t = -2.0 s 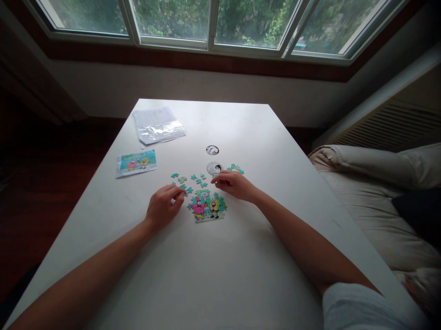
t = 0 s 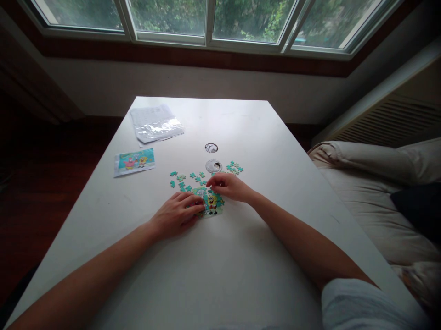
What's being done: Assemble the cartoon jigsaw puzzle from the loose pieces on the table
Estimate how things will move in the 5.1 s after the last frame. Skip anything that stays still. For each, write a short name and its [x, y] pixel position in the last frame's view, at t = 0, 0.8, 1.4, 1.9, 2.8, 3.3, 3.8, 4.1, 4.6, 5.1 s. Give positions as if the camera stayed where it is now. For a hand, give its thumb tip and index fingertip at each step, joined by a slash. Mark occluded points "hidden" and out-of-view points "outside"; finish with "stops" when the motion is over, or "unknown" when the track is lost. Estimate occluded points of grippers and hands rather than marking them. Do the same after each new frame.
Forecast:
cartoon reference picture: [134, 162] [134, 162] [134, 162] [134, 162] [134, 162] [134, 162] [134, 162] [134, 162] [138, 165] [146, 184]
turquoise puzzle piece: [209, 187] [207, 189] [208, 190] [208, 190] [221, 189] stops
left hand: [197, 215]/[207, 210] [196, 214]/[205, 209] [197, 213]/[206, 209] [197, 213]/[205, 208] [176, 188]/[182, 183] [175, 187]/[178, 184] [173, 188]/[176, 185] [164, 180]/[167, 179] [150, 178]/[151, 172] [166, 201]/[166, 192]
right hand: [214, 189]/[208, 189] [210, 190]/[207, 191] [211, 191]/[207, 193] [211, 191]/[207, 192] [224, 182]/[220, 183] [223, 179]/[219, 179] [224, 171]/[221, 171] [224, 172]/[220, 171] [224, 171]/[220, 171] [234, 161]/[231, 161]

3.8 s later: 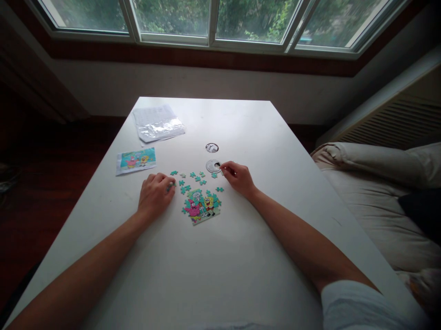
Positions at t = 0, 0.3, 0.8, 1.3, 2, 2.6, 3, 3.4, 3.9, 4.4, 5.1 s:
cartoon reference picture: [136, 161] [136, 161] [139, 163] [146, 182] stops
left hand: [173, 187]/[175, 183] [164, 179]/[167, 178] [151, 177]/[152, 171] [166, 200]/[165, 190] [196, 230]/[203, 222] [194, 227]/[204, 215] [194, 228]/[205, 217] [196, 231]/[206, 226] stops
right hand: [224, 171]/[221, 170] [224, 171]/[220, 171] [223, 171]/[220, 170] [234, 161]/[231, 161] [241, 158]/[238, 158] [246, 157]/[242, 157] [246, 158]/[243, 158] [242, 158]/[239, 159] [219, 177]/[215, 167] [207, 193]/[204, 173] [227, 171]/[228, 159]

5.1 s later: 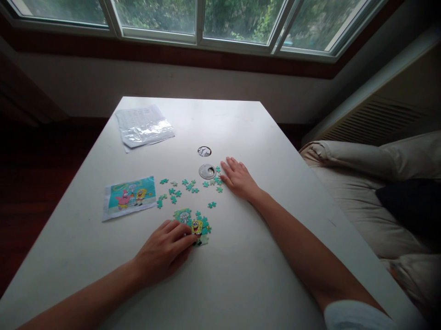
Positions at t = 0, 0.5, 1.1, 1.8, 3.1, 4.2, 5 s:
partly assembled cartoon puzzle: [192, 226] [192, 227] [193, 227] [198, 222] [198, 218] stops
turquoise puzzle piece: hidden hidden hidden hidden [218, 187] [218, 186] [187, 214]
left hand: [188, 246]/[199, 241] [189, 244]/[200, 239] [188, 246]/[200, 240] [189, 247]/[202, 240] [198, 279]/[211, 267] [190, 246]/[198, 247] [185, 218]/[185, 219]
right hand: [221, 176]/[221, 163] [214, 190]/[214, 173] [235, 173]/[225, 174] [224, 183]/[218, 183] [219, 189]/[218, 186] [219, 189]/[219, 186] [195, 220]/[191, 217]

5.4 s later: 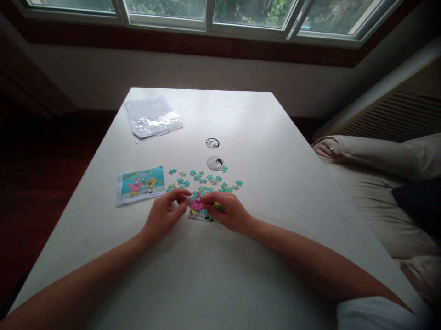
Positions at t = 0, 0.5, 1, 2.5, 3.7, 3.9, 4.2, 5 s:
left hand: [188, 201]/[191, 196] [187, 212]/[190, 210] [185, 212]/[188, 212] [187, 213]/[188, 213] [194, 228]/[201, 224] [194, 229]/[200, 226] [194, 228]/[199, 227] [194, 225]/[196, 225]
right hand: [206, 207]/[200, 204] [209, 205]/[205, 206] [207, 208]/[204, 209] [207, 208]/[204, 209] [244, 172]/[242, 173] [241, 179]/[238, 178] [238, 187]/[234, 183] [230, 187]/[228, 186]

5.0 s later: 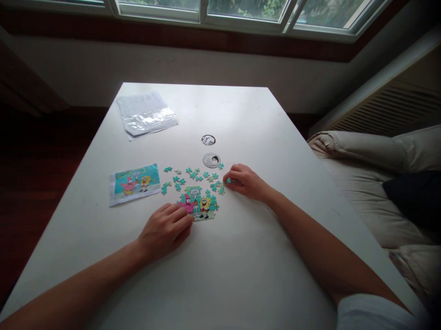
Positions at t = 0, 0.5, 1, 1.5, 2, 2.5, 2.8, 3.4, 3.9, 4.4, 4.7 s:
partly assembled cartoon puzzle: [198, 204] [197, 204] [194, 203] [193, 203] [193, 203] [193, 203] [193, 202] [189, 199] stops
turquoise puzzle piece: [228, 181] [228, 180] [227, 181] [223, 183] [223, 181] [222, 182] [222, 182] [206, 201] [205, 204] stops
left hand: [190, 223]/[192, 223] [192, 230]/[200, 226] [192, 227]/[198, 225] [192, 226]/[196, 224] [191, 226]/[196, 224] [192, 226]/[196, 224] [192, 225]/[197, 223] [190, 221]/[198, 215] stops
right hand: [227, 184]/[224, 183] [231, 180]/[224, 183] [225, 184]/[224, 184] [221, 188]/[220, 186] [221, 186]/[222, 182] [221, 187]/[218, 182] [222, 187]/[221, 182] [209, 204]/[209, 206] [206, 205]/[207, 205] [213, 210]/[210, 213] [211, 213]/[208, 218]

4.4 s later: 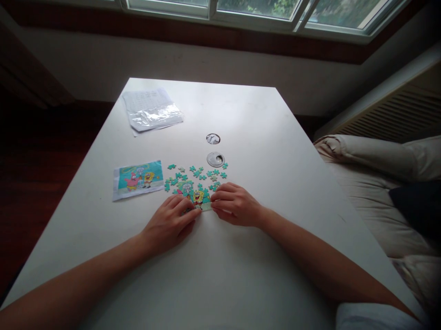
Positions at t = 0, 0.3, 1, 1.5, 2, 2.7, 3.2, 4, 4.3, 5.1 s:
left hand: [192, 219]/[201, 214] [193, 219]/[201, 213] [192, 220]/[199, 216] [193, 222]/[200, 218] [194, 227]/[202, 222] [199, 239]/[212, 225] [201, 242]/[211, 229] [195, 225]/[205, 217] stops
right hand: [216, 210]/[213, 212] [213, 212]/[210, 217] [227, 182]/[219, 180] [226, 182]/[220, 182] [224, 184]/[224, 184] stops

